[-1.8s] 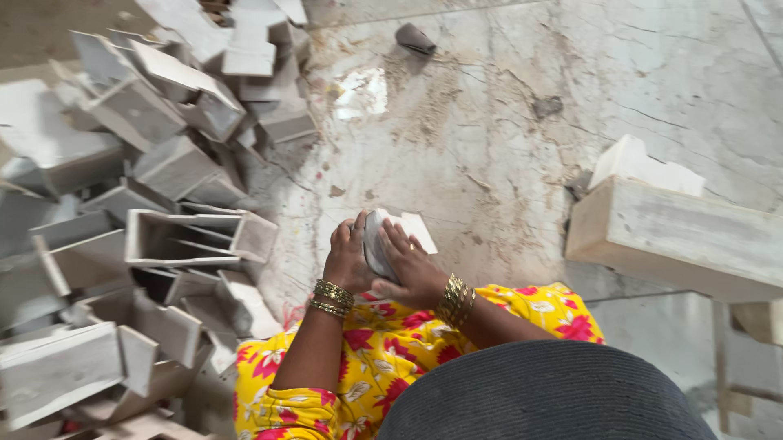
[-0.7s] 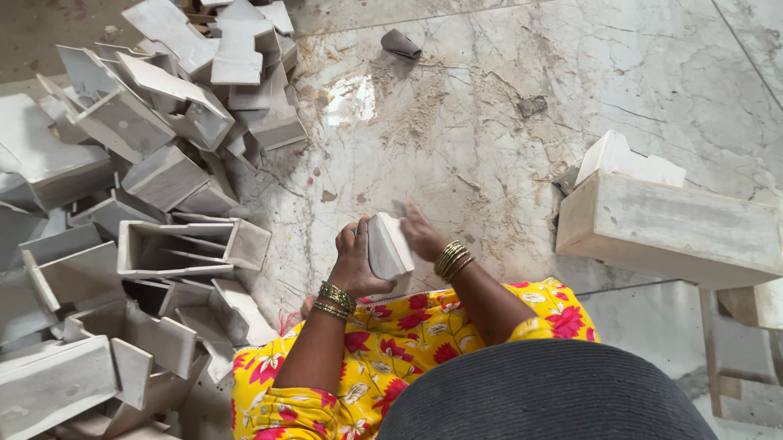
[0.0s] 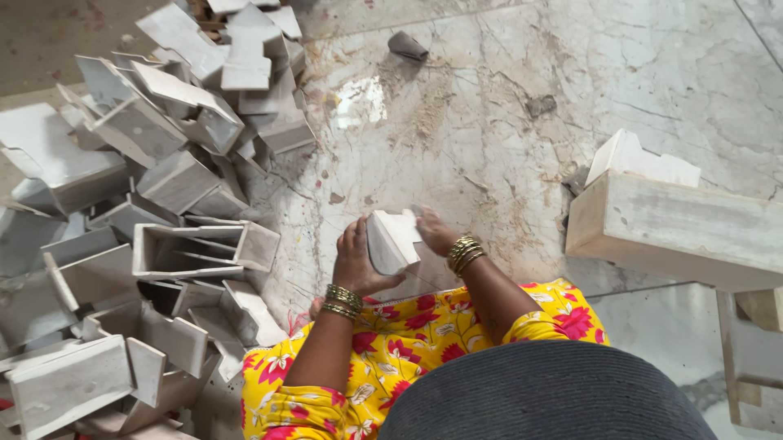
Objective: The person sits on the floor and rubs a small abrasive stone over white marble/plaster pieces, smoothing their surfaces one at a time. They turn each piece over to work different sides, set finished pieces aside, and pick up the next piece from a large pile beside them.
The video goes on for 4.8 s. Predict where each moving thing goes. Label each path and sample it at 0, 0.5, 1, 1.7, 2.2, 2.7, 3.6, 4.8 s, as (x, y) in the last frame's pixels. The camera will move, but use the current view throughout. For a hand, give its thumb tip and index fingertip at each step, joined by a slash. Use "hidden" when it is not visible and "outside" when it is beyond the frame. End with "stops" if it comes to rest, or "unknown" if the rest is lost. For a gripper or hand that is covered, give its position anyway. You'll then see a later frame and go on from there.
small white notched holder: (394, 241) (371, 229) (379, 232) (402, 224) (411, 210) (407, 226) (408, 230) (380, 239)
small gray abrasive pad: (416, 214) (384, 249) (416, 230) (442, 205) (463, 186) (397, 228) (445, 191) (390, 224)
left hand: (402, 279)/(361, 215) (382, 243)/(328, 219) (369, 231)/(328, 235) (396, 244)/(367, 255) (397, 236)/(377, 212) (374, 223)/(400, 222) (404, 271)/(372, 212) (381, 236)/(339, 209)
right hand: (410, 215)/(410, 201) (388, 262)/(378, 242) (419, 237)/(410, 225) (412, 230)/(408, 213) (449, 189)/(453, 178) (400, 243)/(405, 212) (444, 193)/(449, 173) (387, 239)/(387, 208)

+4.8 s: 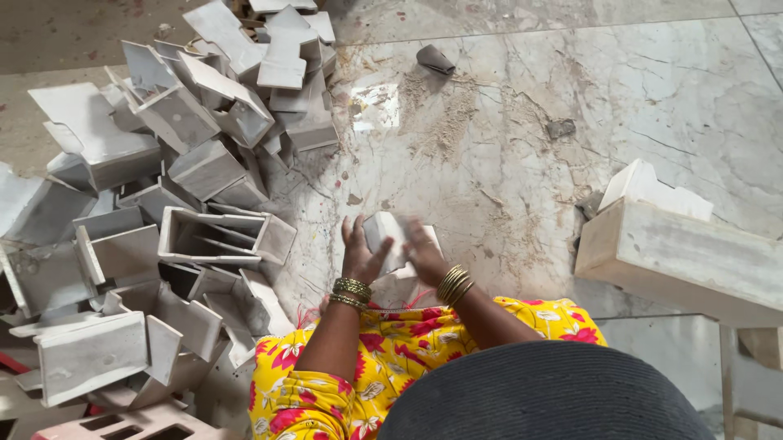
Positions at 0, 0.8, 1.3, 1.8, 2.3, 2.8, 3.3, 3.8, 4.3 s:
small white notched holder: (394, 242) (404, 246) (406, 242) (381, 236) (376, 236) (385, 235) (391, 225) (392, 238) (401, 229)
small gray abrasive pad: (405, 229) (426, 221) (432, 223) (414, 215) (399, 235) (431, 225) (427, 222) (411, 218) (459, 204)
left hand: (395, 239)/(357, 210) (406, 277)/(379, 214) (406, 273)/(380, 212) (401, 240)/(349, 217) (383, 229)/(335, 225) (369, 225)/(337, 221) (413, 254)/(362, 233) (417, 269)/(363, 213) (396, 235)/(366, 223)
right hand: (401, 242)/(403, 213) (420, 221)/(422, 202) (425, 220)/(424, 208) (418, 241)/(402, 208) (419, 259)/(397, 230) (436, 243)/(428, 215) (429, 240)/(425, 199) (412, 226)/(413, 202) (451, 209)/(446, 198)

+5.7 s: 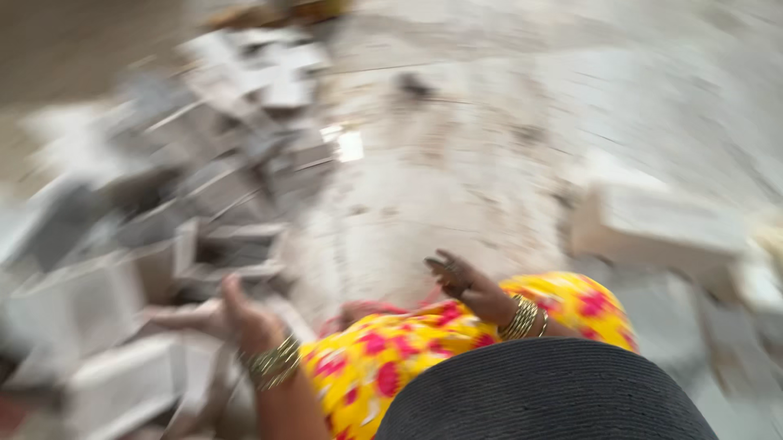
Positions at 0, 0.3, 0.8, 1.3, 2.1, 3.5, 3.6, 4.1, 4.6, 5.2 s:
small gray abrasive pad: (443, 264) (598, 278) (608, 239) (606, 239) (545, 191) (455, 228) (444, 237) hidden hidden hidden
small white notched holder: (618, 174) (618, 174) (618, 174) (618, 174) hidden (439, 227) (434, 228) (442, 221) (450, 230) (434, 227)
long whitewashed box: (657, 230) (657, 230) (648, 237) (656, 258) (660, 254) (665, 247) stops
left hand: (233, 275)/(144, 313) (391, 241)/(331, 213) (549, 262)/(533, 235) (583, 318)/(534, 262) (566, 290)/(529, 246) (454, 273)/(392, 214) (453, 275)/(390, 220) (445, 262)/(443, 233) (454, 264)/(447, 236) (443, 231)/(421, 202)
right hand: (446, 289)/(437, 253) (582, 291)/(589, 268) (608, 243)/(615, 234) (613, 249)/(612, 226) (559, 201)/(555, 181) (447, 243)/(472, 205) (439, 251)/(461, 210) (398, 240)/(393, 203) (411, 283)/(412, 231) (425, 245)/(446, 203)

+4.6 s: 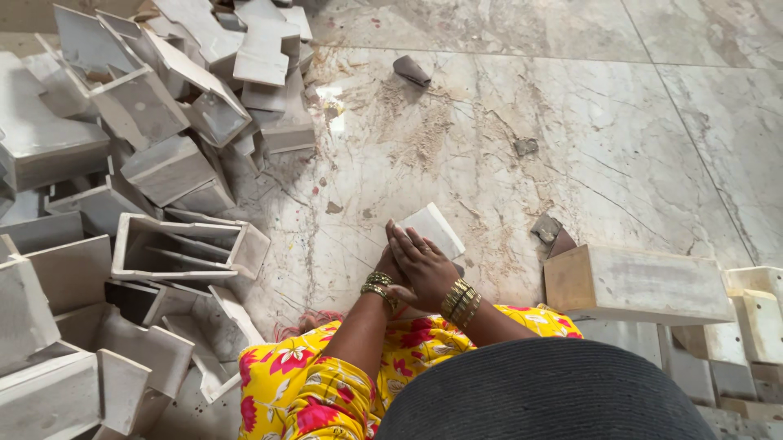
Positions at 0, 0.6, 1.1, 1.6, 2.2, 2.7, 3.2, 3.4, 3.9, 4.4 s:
small gray abrasive pad: hidden hidden hidden (397, 223) hidden hidden hidden hidden (408, 244) hidden
small white notched holder: (432, 235) (415, 234) (417, 239) (427, 230) (424, 231) (439, 253) (401, 248) (400, 249) (389, 246) (388, 223)
left hand: (432, 270)/(428, 241) (426, 241)/(407, 206) (431, 254)/(404, 207) (438, 254)/(428, 219) (437, 259)/(407, 211) (429, 251)/(407, 226) (389, 237)/(360, 228) (379, 228)/(354, 222) (371, 224)/(337, 228) (394, 251)/(353, 214)
right hand: (387, 292)/(394, 237) (405, 252)/(432, 210) (394, 204)/(418, 169) (378, 236)/(397, 190) (397, 255)/(413, 210) (466, 210)/(442, 204) (402, 238)/(410, 209) (414, 224)/(421, 208) (402, 228)/(411, 207) (422, 214)/(420, 199)

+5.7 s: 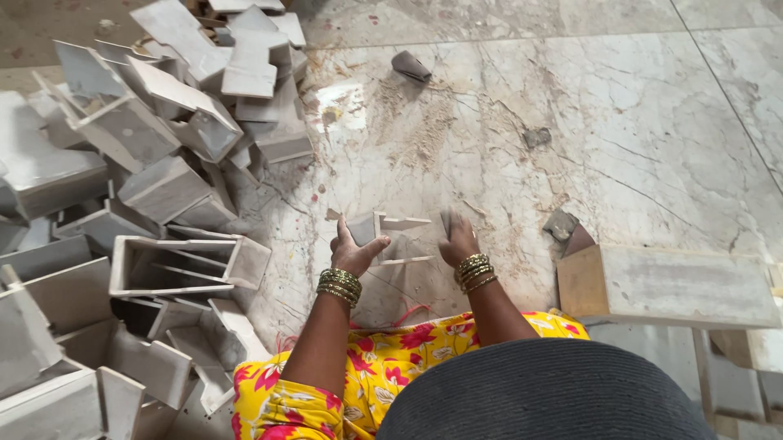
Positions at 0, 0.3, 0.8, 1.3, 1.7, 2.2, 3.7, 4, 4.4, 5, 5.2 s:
small gray abrasive pad: (447, 224) (426, 223) (389, 237) (452, 227) (391, 231) (453, 225) hidden hidden (396, 245) stops
small white notched holder: (382, 236) (394, 244) (414, 240) (414, 245) (421, 245) (395, 224) (418, 230) (417, 228) (404, 218) (412, 248) (409, 246)
left hand: (387, 243)/(334, 217) (403, 257)/(353, 213) (403, 290)/(384, 219) (403, 291)/(381, 215) (406, 297)/(394, 230) (405, 266)/(340, 207) (409, 272)/(370, 217) (407, 270)/(370, 215) (397, 255)/(350, 213) (390, 236)/(387, 213) (394, 251)/(372, 219)
right hand: (444, 241)/(447, 203) (437, 244)/(419, 206) (393, 250)/(390, 213) (444, 211)/(453, 206) (391, 242)/(393, 212) (448, 219)/(451, 221) (412, 253)/(417, 244) (404, 258)/(408, 253) (391, 266)/(383, 258) (396, 282)/(398, 274) (390, 283)/(393, 273)

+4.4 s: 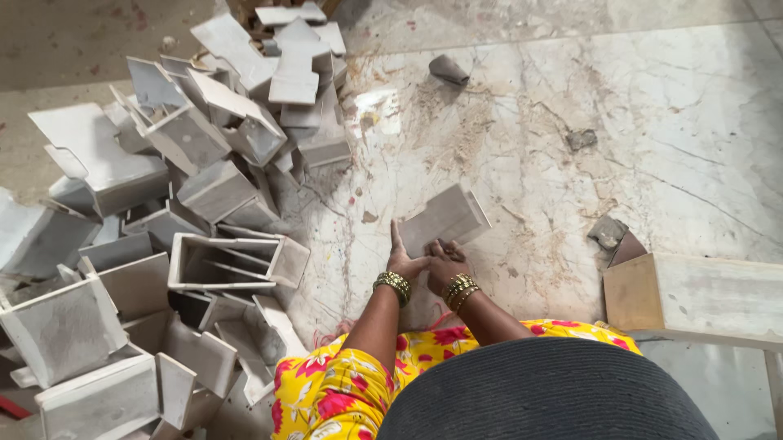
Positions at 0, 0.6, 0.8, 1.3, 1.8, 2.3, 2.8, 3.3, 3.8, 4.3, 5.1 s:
small gray abrasive pad: (433, 249) (435, 249) (436, 249) (433, 245) (436, 274) (431, 265) (427, 255) (464, 250) (435, 257) (467, 233) (483, 230)
small white notched holder: (442, 222) (449, 253) (447, 251) (446, 252) (429, 262) (419, 261) (391, 266) (413, 252) (446, 251) (448, 251) (449, 261)
left hand: (434, 259)/(388, 217) (427, 241)/(425, 217) (431, 255)/(409, 223) (430, 247)/(414, 223) (407, 250)/(393, 217) (401, 254)/(374, 250) (384, 251)/(357, 235) (393, 237)/(380, 233) (449, 281)/(423, 223) (433, 265)/(424, 225) (432, 246)/(426, 218)
right hand: (428, 271)/(420, 263) (433, 287)/(435, 278) (427, 287)/(430, 277) (422, 287)/(423, 268) (446, 306)/(432, 284) (433, 292)/(418, 253) (446, 283)/(426, 247) (460, 270)/(454, 230) (433, 290)/(438, 246) (468, 248)/(475, 219) (478, 236)/(482, 216)

